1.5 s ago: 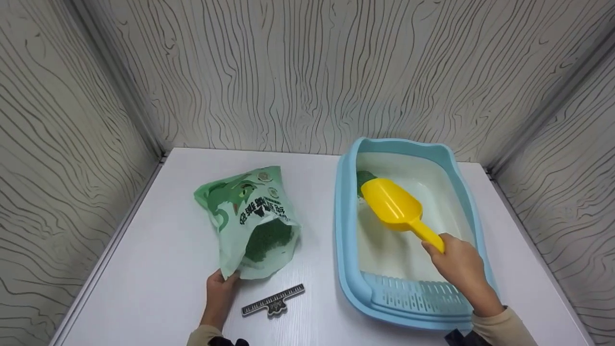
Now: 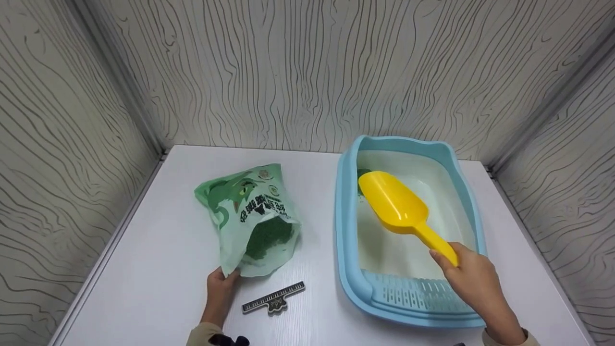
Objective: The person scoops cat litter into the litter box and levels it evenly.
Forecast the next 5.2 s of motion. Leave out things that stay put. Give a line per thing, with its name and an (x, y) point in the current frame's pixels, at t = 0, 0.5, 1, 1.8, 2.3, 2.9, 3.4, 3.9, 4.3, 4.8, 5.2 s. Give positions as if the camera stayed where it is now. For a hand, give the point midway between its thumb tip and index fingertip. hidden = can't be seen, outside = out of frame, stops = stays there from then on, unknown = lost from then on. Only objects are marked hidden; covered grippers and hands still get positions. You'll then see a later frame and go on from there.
yellow plastic scoop: (401, 210) (383, 211) (357, 221) (337, 239) (326, 250) (316, 256) (305, 266) (301, 272) (299, 273) (291, 269) (282, 263)
right hand: (444, 260) (428, 260) (406, 266) (387, 281) (378, 290) (365, 296) (351, 300) (346, 304) (343, 303) (331, 301) (319, 297)

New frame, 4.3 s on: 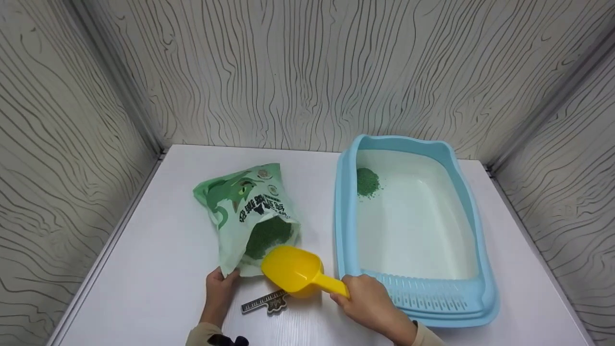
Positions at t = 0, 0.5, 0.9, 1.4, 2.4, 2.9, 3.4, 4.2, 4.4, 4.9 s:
yellow plastic scoop: (298, 273) (290, 269) (281, 263) (274, 257) (279, 261) (279, 260) (280, 259) (282, 259) (283, 260) (288, 263)
right hand: (342, 303) (331, 301) (319, 297) (309, 292) (313, 308) (314, 312) (311, 308) (316, 309) (317, 312) (327, 315)

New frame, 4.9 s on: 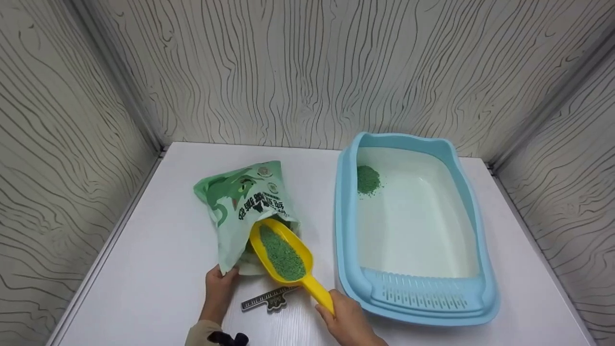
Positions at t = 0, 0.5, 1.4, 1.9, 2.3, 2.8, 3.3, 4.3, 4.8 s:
yellow plastic scoop: (287, 260) (291, 262) (301, 260) (306, 260) (311, 259) (319, 249) (325, 244) (350, 230) (363, 225)
right hand: (326, 313) (333, 313) (349, 306) (356, 305) (364, 305) (372, 296) (378, 291) (399, 279) (412, 275)

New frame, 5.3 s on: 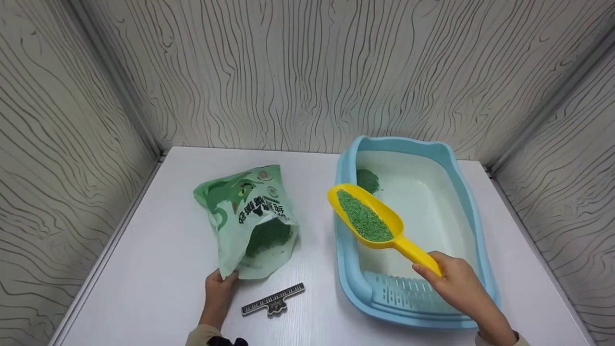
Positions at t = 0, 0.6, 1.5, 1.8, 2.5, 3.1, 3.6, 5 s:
yellow plastic scoop: (374, 224) (386, 218) (402, 205) (405, 200) (412, 191) (413, 189) (412, 188) (408, 188)
right hand: (422, 273) (434, 268) (447, 253) (449, 248) (450, 232) (448, 223) (446, 218) (440, 208)

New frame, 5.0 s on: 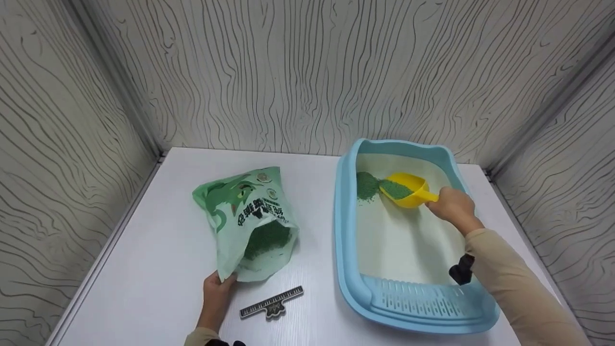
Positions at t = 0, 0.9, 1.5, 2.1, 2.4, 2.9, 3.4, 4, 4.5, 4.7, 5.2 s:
yellow plastic scoop: (408, 191) (413, 187) (414, 184) (414, 181) (413, 179) (412, 179) (413, 183) (413, 188) (411, 199) (409, 204) (409, 211)
right hand: (439, 212) (444, 208) (445, 206) (449, 206) (448, 205) (451, 204) (451, 208) (450, 214) (449, 224) (448, 229) (448, 239)

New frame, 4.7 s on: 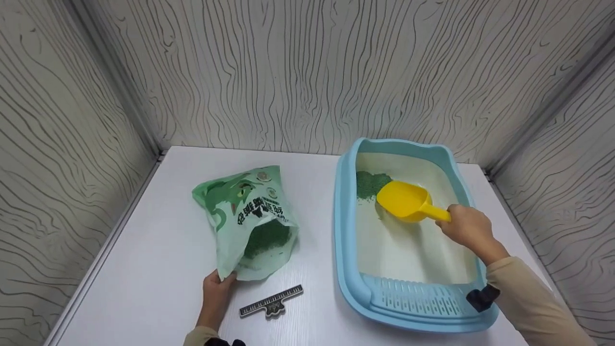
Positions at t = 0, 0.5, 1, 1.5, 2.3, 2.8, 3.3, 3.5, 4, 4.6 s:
yellow plastic scoop: (408, 203) (409, 210) (404, 217) (402, 221) (399, 222) (400, 216) (403, 213) (401, 213) (381, 216) (357, 223)
right hand: (447, 228) (447, 238) (446, 249) (446, 256) (446, 258) (448, 257) (453, 255) (452, 255) (433, 258) (409, 261)

